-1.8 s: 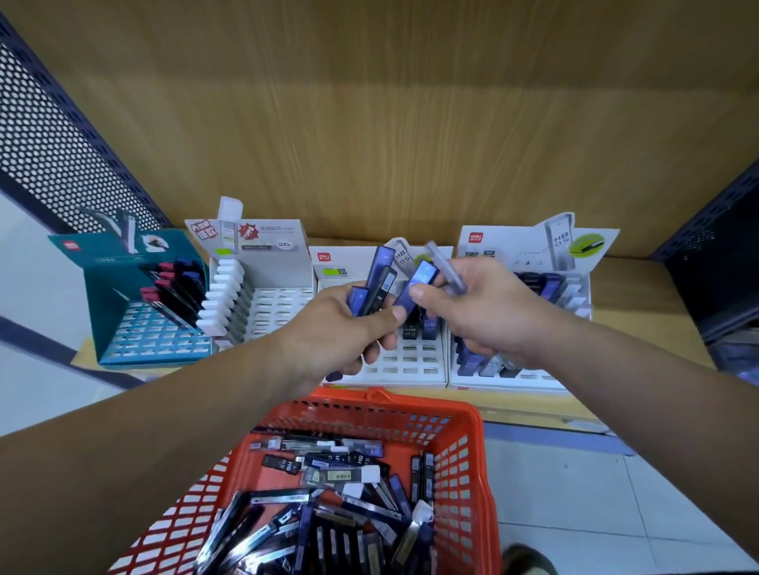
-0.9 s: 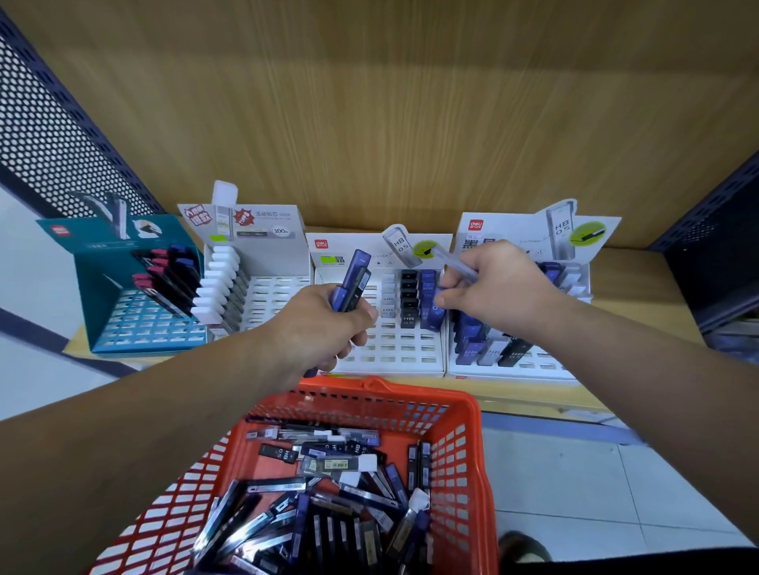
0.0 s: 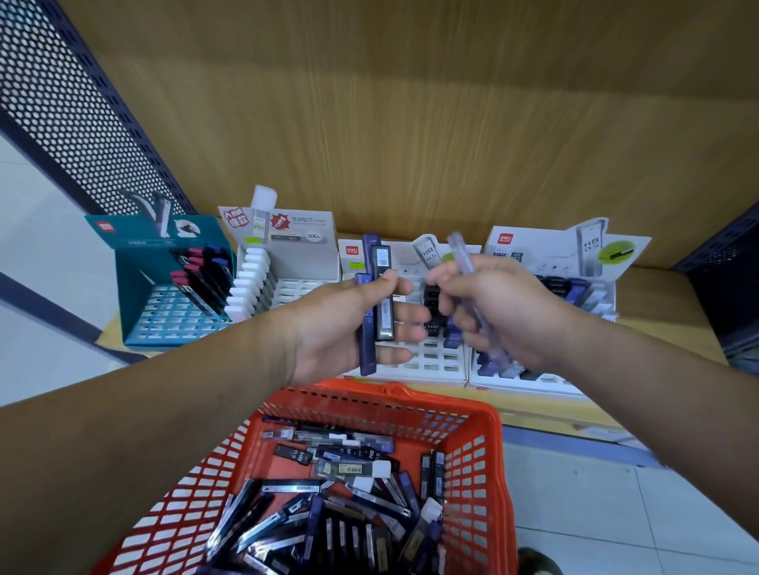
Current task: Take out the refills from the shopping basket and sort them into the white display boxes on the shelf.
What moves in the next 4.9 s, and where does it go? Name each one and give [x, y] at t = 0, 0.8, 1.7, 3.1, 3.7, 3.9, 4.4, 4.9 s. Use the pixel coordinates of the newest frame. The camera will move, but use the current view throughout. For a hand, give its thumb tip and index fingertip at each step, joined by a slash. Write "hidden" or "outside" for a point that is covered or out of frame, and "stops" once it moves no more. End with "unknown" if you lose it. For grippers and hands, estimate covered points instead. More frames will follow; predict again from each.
translucent grey refill case: [477, 299] [586, 302] outside outside [623, 306] [620, 316] [627, 319] [629, 307]
translucent grey refill case: hidden hidden outside [661, 330] [610, 336] [614, 343] stops
black refill case: [384, 293] [442, 287] [692, 317] [578, 297] [556, 334] [564, 336] [567, 315] [578, 307]
purple refill case: [371, 261] [428, 253] [683, 276] [555, 279] [552, 286] [562, 287] [570, 274] [567, 281]
purple refill case: [366, 326] [391, 313] [627, 337] [521, 296] [533, 314] [541, 316] [546, 305] [545, 312]
left hand: [397, 274]/[415, 293] [473, 306]/[456, 321] [749, 354]/[712, 370] [594, 308]/[573, 326] [573, 308]/[564, 341] [581, 312]/[573, 338] [609, 301]/[588, 328] [594, 328]/[578, 332]
right hand: [444, 283]/[431, 283] [520, 263]/[507, 263] outside [702, 310]/[715, 332] [612, 321]/[623, 327] [613, 325]/[625, 328] [608, 328]/[632, 319] [647, 278]/[634, 291]

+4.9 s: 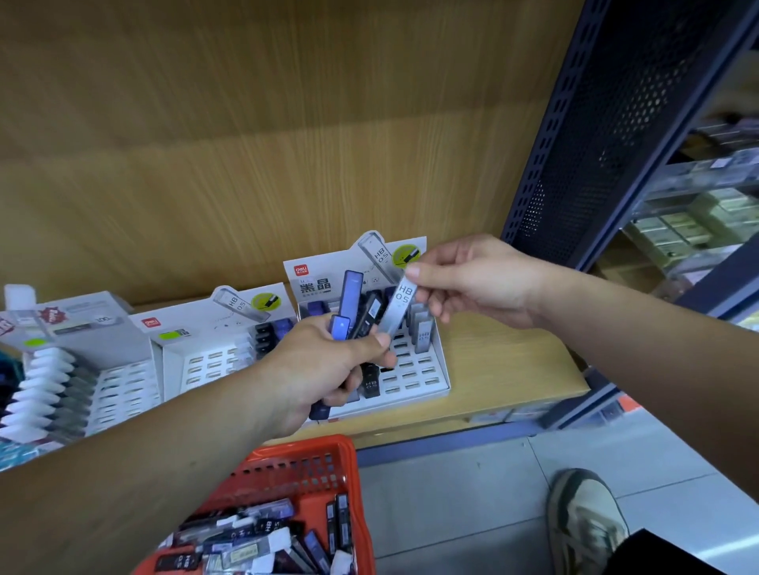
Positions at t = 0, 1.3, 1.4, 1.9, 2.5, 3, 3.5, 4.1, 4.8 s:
translucent grey refill case: [397, 307] [426, 343] stops
black refill case: [366, 318] [357, 339] [360, 339] [381, 311] [371, 310] [384, 319] [389, 333] [384, 351] [386, 357]
purple refill case: [350, 296] [348, 318] [348, 313] [328, 300] [336, 294] [327, 289] [320, 316] [323, 323] [366, 320]
purple refill case: [338, 332] [315, 341] [315, 336] [305, 330] [306, 324] [301, 319] [271, 333] [281, 338] [311, 306]
left hand: [383, 334]/[376, 340] [352, 343]/[351, 361] [354, 336]/[349, 362] [339, 325]/[345, 334] [346, 316]/[342, 337] [336, 305]/[336, 331] [308, 318]/[310, 334] [309, 343]/[314, 345] [349, 294]/[344, 321]
right hand: [408, 276]/[411, 289] [418, 345]/[426, 330] [398, 343]/[407, 309] [371, 316]/[392, 314] [379, 313]/[374, 285] [389, 320]/[387, 310] [395, 333]/[400, 326] [390, 350]/[398, 347] [376, 337]/[366, 323]

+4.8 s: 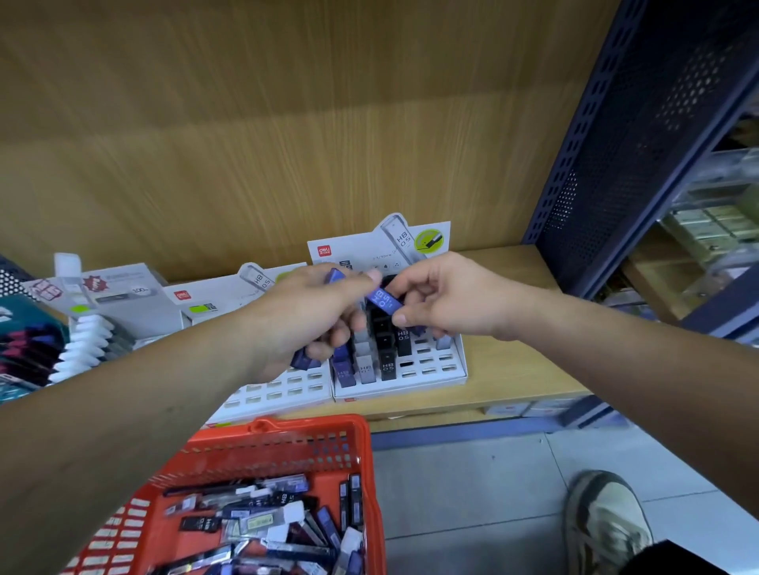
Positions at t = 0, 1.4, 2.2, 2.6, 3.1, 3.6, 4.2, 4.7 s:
purple refill case: [385, 302] [419, 300] [419, 299] [419, 299] [419, 299] hidden hidden hidden
purple refill case: [332, 285] [394, 303] [421, 314] [420, 316] [420, 316] hidden hidden hidden
left hand: [370, 274]/[364, 300] [378, 299]/[388, 289] [411, 298]/[421, 298] [412, 310]/[413, 291] [200, 514]/[213, 506] outside outside outside/[243, 574]
right hand: [395, 319]/[386, 304] [427, 295]/[423, 292] [437, 286]/[446, 275] [437, 290]/[456, 284] [277, 490]/[305, 475] outside/[303, 548] outside [279, 538]/[296, 526]

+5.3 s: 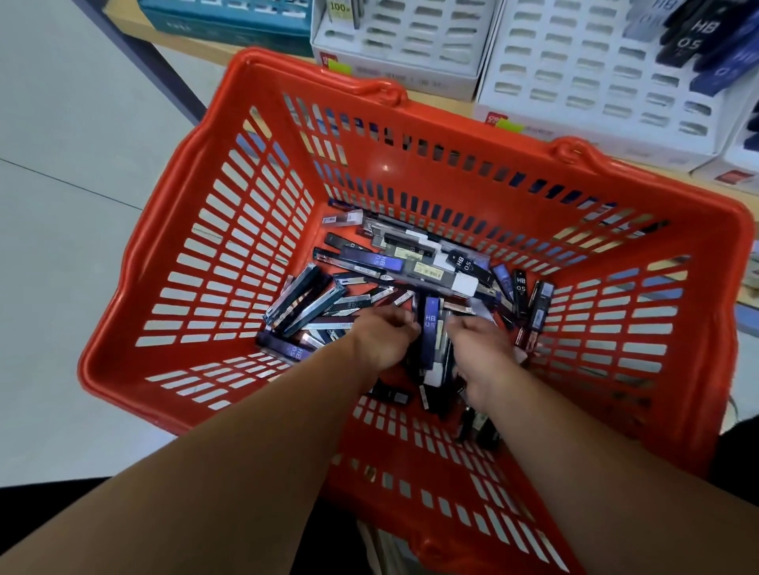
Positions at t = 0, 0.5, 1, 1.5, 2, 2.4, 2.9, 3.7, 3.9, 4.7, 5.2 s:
bunch of dark refill cases: [432, 340] [446, 341] [473, 318] [493, 312] [490, 312] [487, 319] [515, 283] hidden hidden outside outside
clear refill case with white cap: hidden hidden hidden hidden hidden hidden [399, 236] hidden hidden outside outside
clear refill case with white cap: hidden hidden hidden hidden [422, 276] [406, 286] [411, 204] hidden hidden outside outside
left hand: [417, 325]/[418, 326] [437, 332]/[436, 321] [404, 296]/[414, 255] [429, 295]/[412, 249] [423, 303]/[397, 265] [391, 302]/[383, 282] [410, 241]/[395, 245] unknown
right hand: [449, 316]/[440, 320] [435, 268]/[434, 291] [452, 289]/[453, 290] [469, 270]/[469, 279] [462, 276]/[465, 283] [454, 295]/[461, 295] [461, 257]/[469, 270] unknown

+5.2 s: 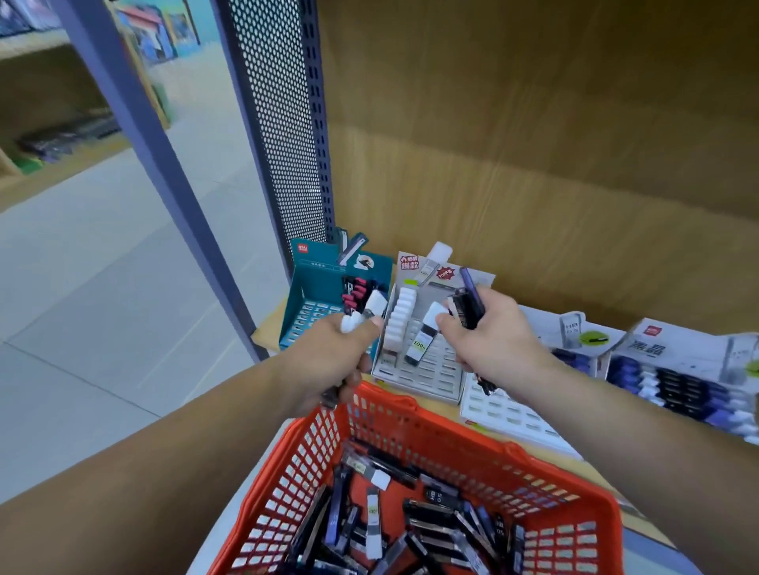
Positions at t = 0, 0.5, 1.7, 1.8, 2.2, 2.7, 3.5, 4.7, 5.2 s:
bunch of dark refill cases: [472, 320] [419, 332] [486, 329] [485, 321] [467, 275] [440, 286] [447, 295] [438, 294] [454, 305]
clear refill case with white cap: [426, 334] [392, 352] hidden hidden hidden hidden hidden [389, 354] [389, 354]
clear refill case with white cap: [370, 312] [355, 341] [425, 312] [425, 313] [441, 301] [424, 302] stops
clear refill case with white cap: [355, 322] [333, 340] [386, 316] [391, 318] [375, 347] [384, 331] [399, 324] [422, 312] [423, 310]
clear refill case with white cap: [346, 327] [322, 339] [373, 312] [379, 315] [367, 352] [368, 323] [374, 318] [381, 322] [398, 323]
left hand: [381, 315]/[366, 345] [356, 348]/[344, 355] [412, 333]/[395, 327] [415, 335]/[397, 331] [387, 324]/[394, 350] [391, 317]/[397, 328] [395, 345]/[401, 338] [385, 318]/[396, 315] [392, 338]/[401, 321]
right hand: [441, 313]/[454, 318] [402, 339]/[412, 340] [446, 306]/[447, 307] [448, 300]/[447, 303] [453, 282]/[462, 287] [433, 295]/[440, 289] [429, 306]/[439, 306] [430, 303]/[438, 301] [416, 286]/[423, 293]

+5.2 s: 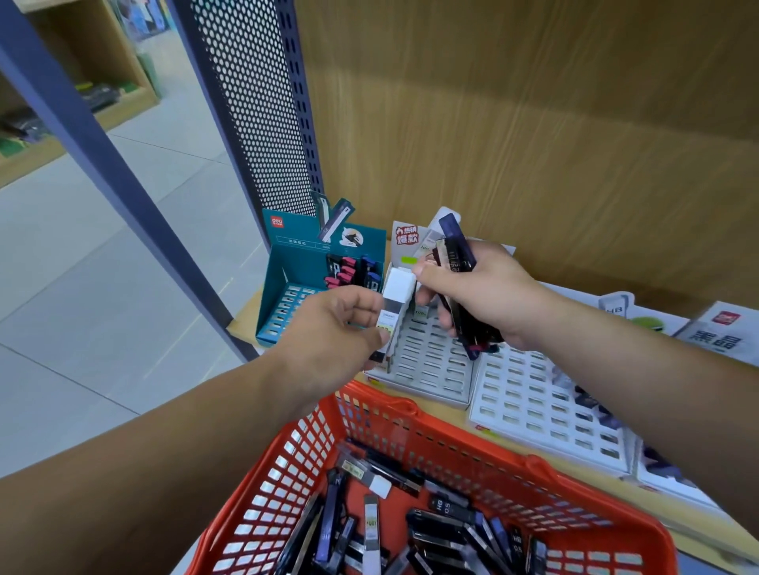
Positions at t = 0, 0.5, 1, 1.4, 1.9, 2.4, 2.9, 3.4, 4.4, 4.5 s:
bunch of dark refill cases: [464, 288] [496, 282] [459, 277] [438, 278] [474, 299] [471, 290] [459, 271] [455, 273] [473, 291] [471, 294]
clear refill case with white cap: [391, 313] [428, 304] [431, 304] [419, 306] [423, 294] hidden hidden hidden hidden hidden
left hand: [385, 331]/[395, 310] [375, 311]/[387, 295] [387, 338]/[384, 310] [385, 344]/[385, 314] [429, 312]/[434, 337] [476, 353]/[466, 327] [441, 313]/[431, 293] [445, 304]/[429, 285] [452, 318]/[450, 317] [452, 326]/[452, 316]
right hand: [414, 266]/[424, 274] [449, 272]/[459, 282] [442, 289]/[462, 296] [424, 293]/[438, 297] [443, 263]/[441, 279] [450, 249]/[429, 257] [442, 236]/[430, 240] [455, 233]/[434, 249] [460, 256]/[432, 265] [459, 255]/[432, 268]

